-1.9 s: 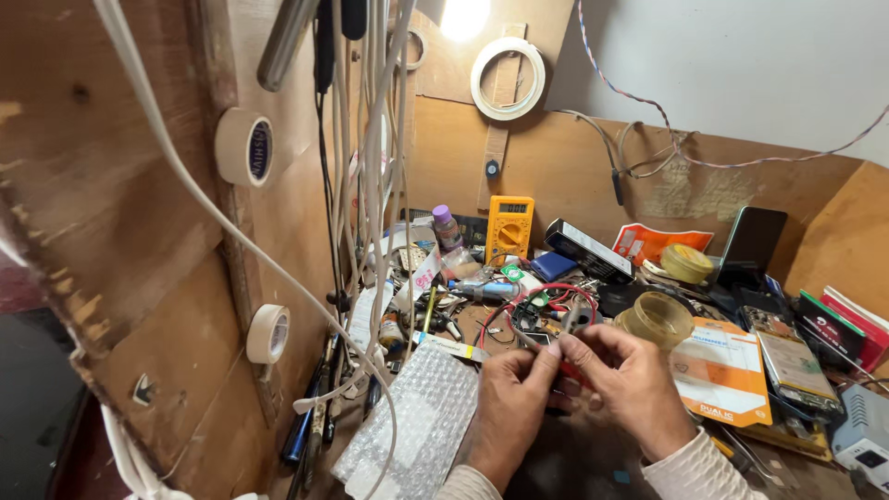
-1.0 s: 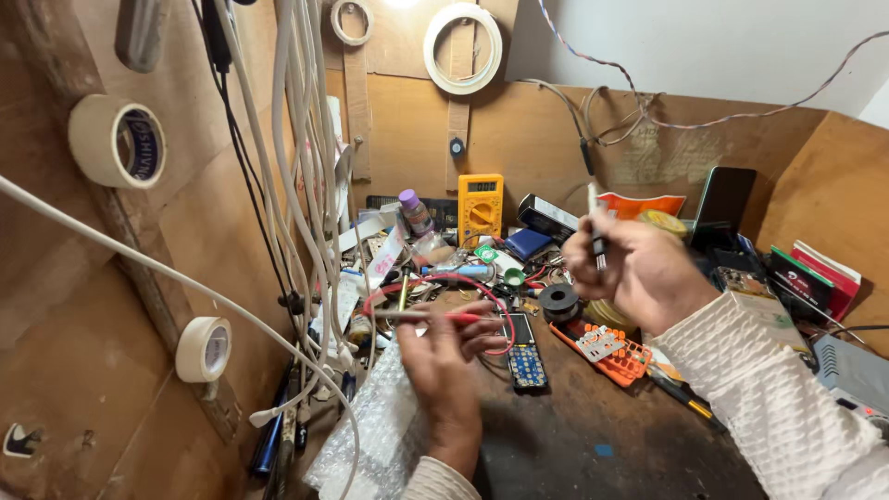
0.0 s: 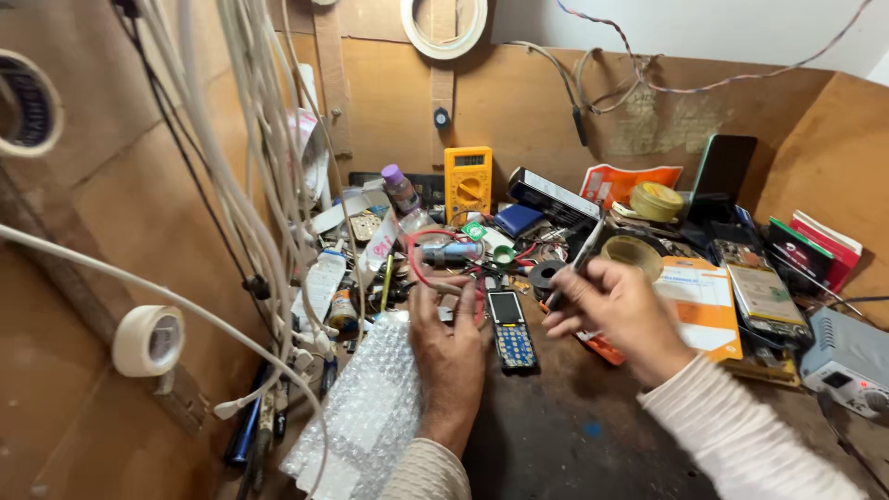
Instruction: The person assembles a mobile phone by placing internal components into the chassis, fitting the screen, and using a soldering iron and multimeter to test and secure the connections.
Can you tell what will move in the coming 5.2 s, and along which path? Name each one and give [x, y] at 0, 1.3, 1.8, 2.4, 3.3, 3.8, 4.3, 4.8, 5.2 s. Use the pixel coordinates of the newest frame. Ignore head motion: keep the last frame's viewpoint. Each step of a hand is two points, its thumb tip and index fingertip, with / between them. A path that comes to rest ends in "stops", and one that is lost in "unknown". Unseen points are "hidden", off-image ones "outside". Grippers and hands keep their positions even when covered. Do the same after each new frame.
red multimeter probe: [447, 285] [446, 298] [444, 301] [443, 310] [442, 312] [476, 312] stops
black multimeter probe: [575, 267] [581, 299] [565, 301] [581, 322] [585, 320] [589, 326] stops
left hand: [468, 290]/[446, 262] [476, 308]/[465, 303] [475, 316]/[465, 306] [472, 320]/[462, 311] [475, 322]/[464, 316] [502, 322]/[492, 316] stops
right hand: [560, 277]/[551, 293] [547, 317]/[543, 312] [541, 310]/[533, 296] [558, 334]/[548, 327] [558, 332]/[550, 328] [558, 331]/[553, 326] [561, 330]/[559, 329] stops

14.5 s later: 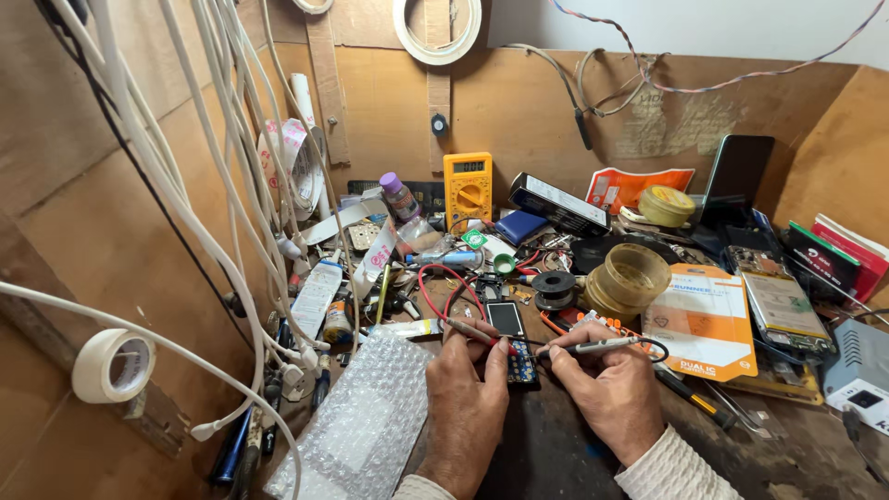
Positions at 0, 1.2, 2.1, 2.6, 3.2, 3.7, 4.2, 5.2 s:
red multimeter probe: [474, 332] [474, 332] [473, 331] [478, 328] [476, 329] [470, 330] [447, 326] [393, 321]
black multimeter probe: [588, 347] [579, 353] [585, 349] [586, 350] [575, 365] [579, 348] [582, 342] [399, 308]
left hand: [504, 342]/[492, 340] [502, 346]/[491, 335] [500, 343]/[492, 339] [504, 343]/[495, 337] [503, 341]/[492, 331] [496, 339]/[485, 332] [476, 334]/[458, 308] [435, 315]/[370, 314]
right hand: [553, 354]/[553, 355] [545, 360]/[548, 355] [550, 353]/[550, 356] [549, 354]/[549, 357] [537, 362]/[539, 355] [546, 349]/[544, 343] [553, 343]/[546, 327] [580, 358]/[582, 338]

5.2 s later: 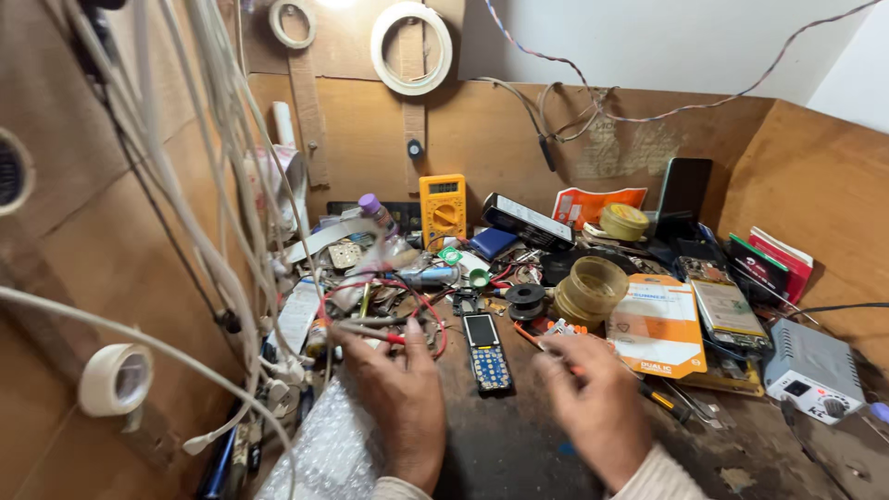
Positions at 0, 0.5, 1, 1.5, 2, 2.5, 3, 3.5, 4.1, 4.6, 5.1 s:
red multimeter probe: [372, 333] [380, 362] stops
black multimeter probe: [378, 321] [403, 323] stops
white keypad dome sheet: [567, 329] [558, 339] [504, 359] [482, 363] stops
left hand: [412, 325]/[350, 327] [439, 348]/[420, 307] [475, 379]/[452, 335] [464, 402]/[442, 340] [473, 400]/[441, 338] [472, 405]/[438, 341] [471, 405]/[438, 343] [469, 404]/[438, 345] [456, 397]/[428, 347] stops
right hand: [546, 358]/[547, 340] [551, 352]/[580, 338] [513, 347]/[510, 349] [493, 348]/[493, 353] [492, 351]/[496, 358] [489, 354]/[492, 360] [486, 353]/[489, 359] stops

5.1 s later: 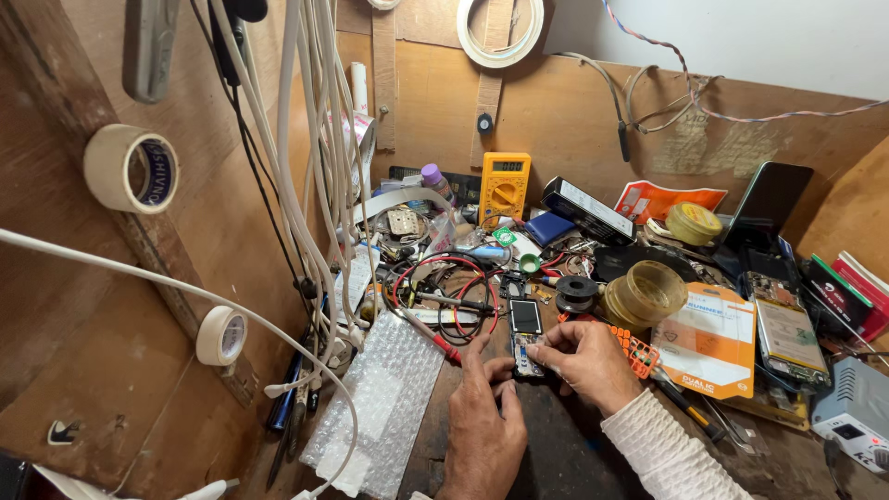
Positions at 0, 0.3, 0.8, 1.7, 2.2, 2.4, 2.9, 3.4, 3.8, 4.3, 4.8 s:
left hand: [508, 388]/[487, 335] [509, 389]/[487, 335] [511, 390]/[502, 345] [532, 409]/[526, 357] [537, 412]/[528, 357] [537, 408]/[528, 356] [533, 409]/[527, 357] [513, 406]/[491, 329] [516, 404]/[496, 324] [509, 399]/[529, 343] [527, 388]/[525, 347]
right hand: [531, 350]/[539, 355] [531, 350]/[540, 354] [528, 351]/[540, 356] [531, 350]/[539, 353] [533, 348]/[547, 344] [543, 339]/[551, 334] [560, 360]/[550, 344] [554, 371]/[556, 352] [550, 372]/[557, 351] [549, 370]/[557, 350] [573, 359]/[573, 340]

